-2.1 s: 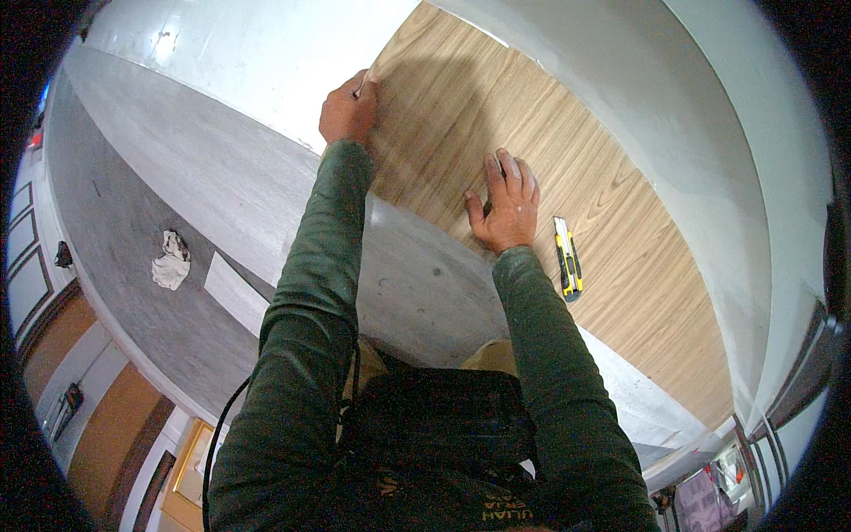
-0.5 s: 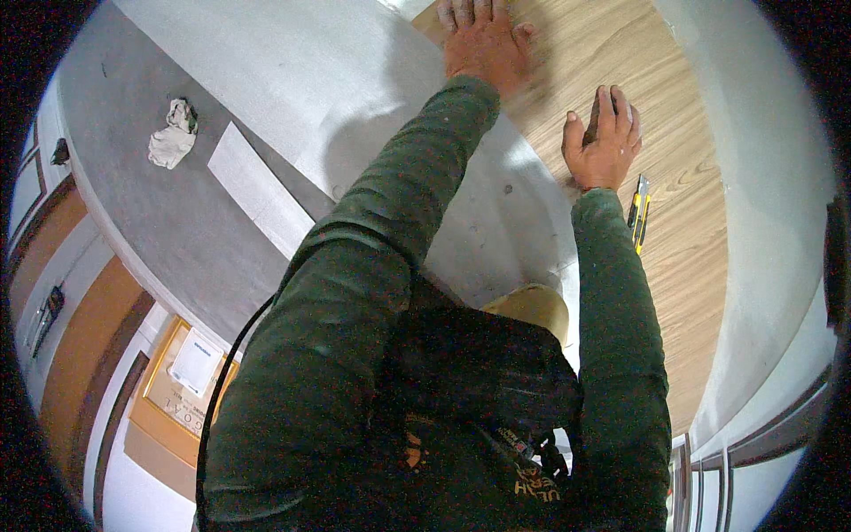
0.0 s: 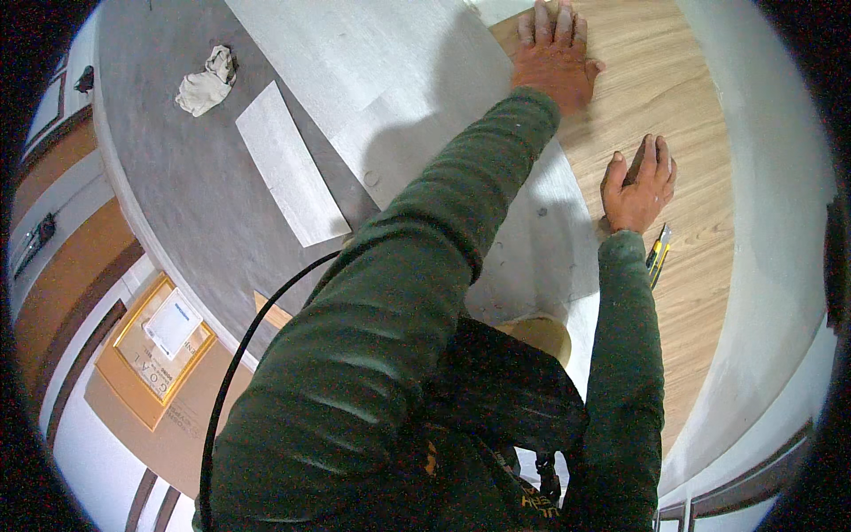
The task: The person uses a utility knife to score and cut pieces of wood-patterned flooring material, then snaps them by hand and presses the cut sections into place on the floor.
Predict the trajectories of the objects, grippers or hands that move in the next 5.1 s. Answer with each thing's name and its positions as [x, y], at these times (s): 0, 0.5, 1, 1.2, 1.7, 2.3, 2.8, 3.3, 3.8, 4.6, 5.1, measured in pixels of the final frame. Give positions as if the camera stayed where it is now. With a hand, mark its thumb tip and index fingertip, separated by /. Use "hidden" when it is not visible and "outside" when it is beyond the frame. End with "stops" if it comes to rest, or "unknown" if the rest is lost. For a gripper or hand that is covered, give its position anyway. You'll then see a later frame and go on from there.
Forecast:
short wood-patterned flooring piece: [598, 40] [603, 64] [601, 42] stops
left hand: [597, 59]/[577, 14] [587, 56]/[569, 12] [541, 108]/[520, 45] [560, 84]/[539, 35] [537, 108]/[550, 44] [581, 70]/[561, 23] [589, 76]/[578, 30] [579, 74]/[584, 35] [517, 63]/[520, 28] [518, 58]/[489, 6] [494, 52]/[485, 9]

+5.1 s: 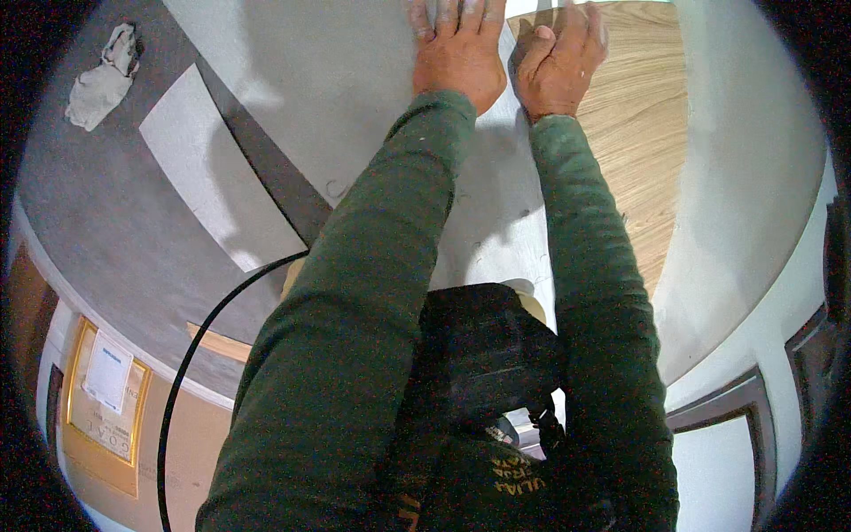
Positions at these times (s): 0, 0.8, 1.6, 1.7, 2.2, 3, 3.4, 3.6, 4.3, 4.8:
left hand: [486, 36]/outside [510, 43]/outside [500, 46]/outside [499, 46]/outside [457, 24]/outside [475, 24]/outside [483, 33]/outside [497, 49]/outside [469, 39]/outside [371, 71]/[344, 29]
right hand: [537, 14]/outside outside [521, 147]/[536, 121] [520, 147]/[536, 121] [517, 143]/[536, 117] [519, 142]/[538, 118] [522, 141]/[548, 114] [515, 139]/[531, 110] [520, 138]/[544, 107] [523, 138]/[537, 109]

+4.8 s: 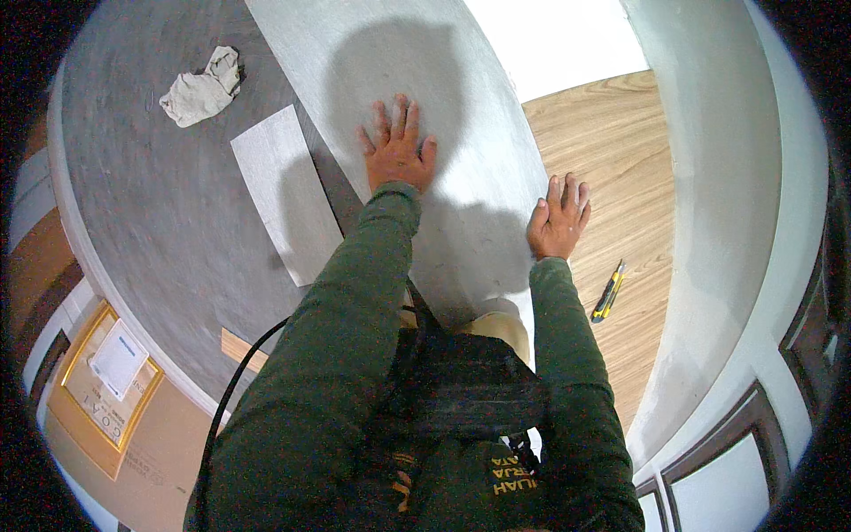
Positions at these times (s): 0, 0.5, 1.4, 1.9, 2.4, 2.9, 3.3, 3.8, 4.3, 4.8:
short wood-patterned flooring piece: [598, 120] [598, 120] [598, 120] [602, 118] [588, 82] [604, 97] [611, 118] [609, 128] [599, 128] [606, 124]
left hand: [431, 139]/[414, 102] [425, 138]/[408, 102] [570, 102]/[565, 60] [584, 92]/[575, 63] [544, 35]/[541, 29] [580, 109]/[561, 93] [610, 153]/[604, 160] [564, 126]/[555, 77] [567, 126]/[565, 76] [577, 132]/[574, 98]
right hand: [544, 201]/[556, 177] [541, 203]/[557, 176] [592, 191]/[616, 182] [589, 190]/[615, 181] [586, 192]/[614, 182] [586, 192]/[613, 182] [586, 193]/[613, 182] [590, 190]/[614, 182] [592, 187]/[617, 180] [600, 191]/[623, 184]

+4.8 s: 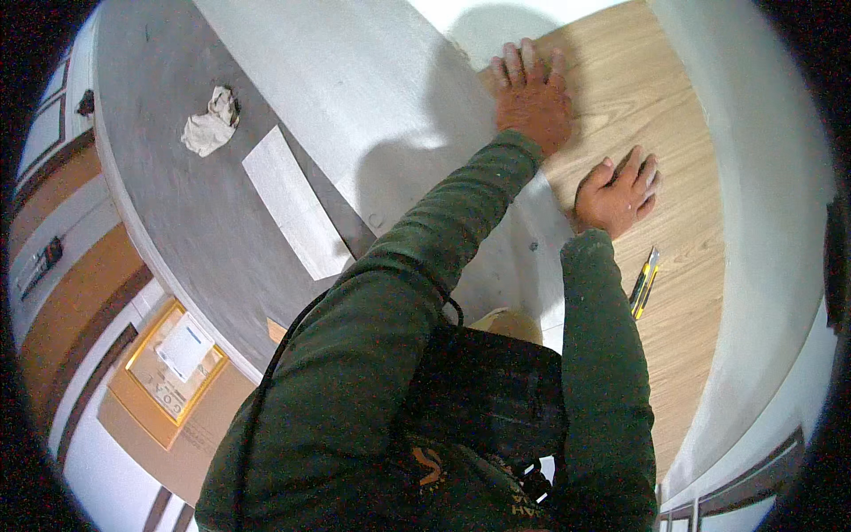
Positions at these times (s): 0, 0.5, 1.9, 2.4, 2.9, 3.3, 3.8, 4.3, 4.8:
left hand: [567, 93]/[555, 54] [566, 89]/[555, 50] [583, 26]/[570, 8] [595, 35]/[580, 7] [609, 80]/[588, 33] [593, 97]/[579, 51] [585, 101]/[570, 56] [584, 102]/[568, 57] [580, 123]/[565, 80]
right hand: [611, 161]/[641, 149] [607, 161]/[637, 148] [599, 164]/[631, 147] [600, 162]/[632, 148] [607, 161]/[638, 149] [612, 164]/[642, 152] [621, 35]/[639, 11] [609, 22]/outside [589, 6]/outside

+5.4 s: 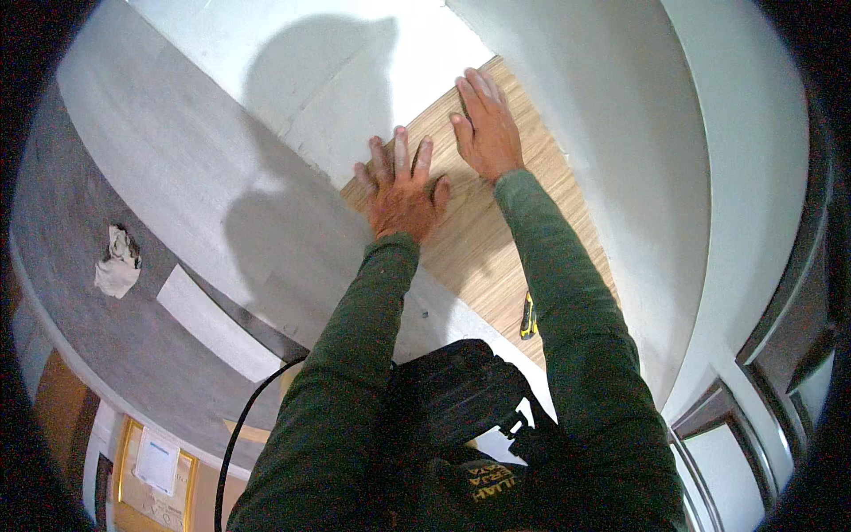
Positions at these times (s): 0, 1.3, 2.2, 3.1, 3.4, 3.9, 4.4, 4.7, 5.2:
left hand: [446, 179]/[425, 139] [381, 195]/[322, 149] [379, 191]/[320, 150] [355, 189]/[316, 154] [343, 183]/[316, 149] [343, 175]/[318, 143] unknown
right hand: [455, 119]/[464, 84] [473, 194]/[493, 165] [477, 194]/[498, 166] [470, 193]/[488, 165] [500, 193]/[520, 171] [481, 246]/[506, 230] stops

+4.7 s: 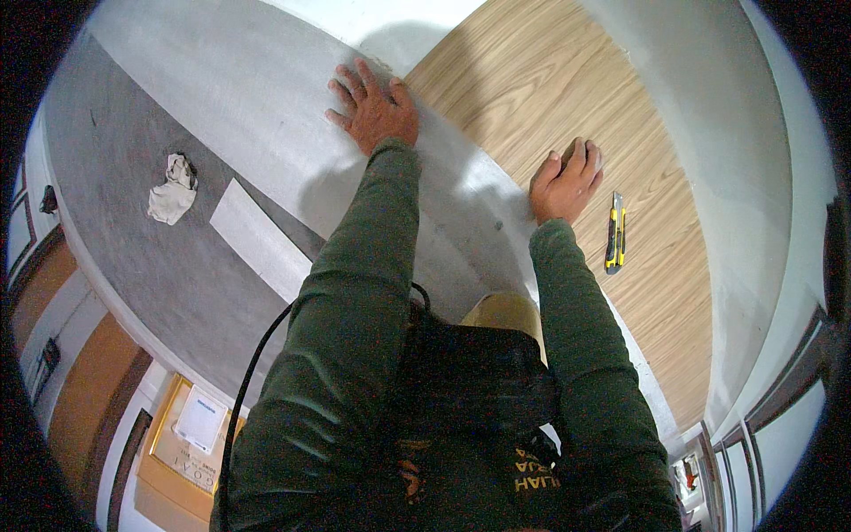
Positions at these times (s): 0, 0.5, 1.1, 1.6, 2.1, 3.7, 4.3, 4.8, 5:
left hand: [395, 81]/[355, 62] [392, 83]/[353, 64] [427, 89]/[369, 58] [421, 90]/[367, 59] [369, 99]/[341, 69] [403, 89]/[364, 63] [427, 87]/[366, 59] [444, 81]/[410, 48] [527, 37]/[502, 1]
right hand: [555, 155]/[578, 141] [554, 154]/[579, 140] [560, 155]/[584, 141] [551, 157]/[579, 142] [551, 154]/[580, 138] [436, 11]/outside [577, 132]/[601, 116] [570, 135]/[595, 118] [568, 137]/[593, 120]

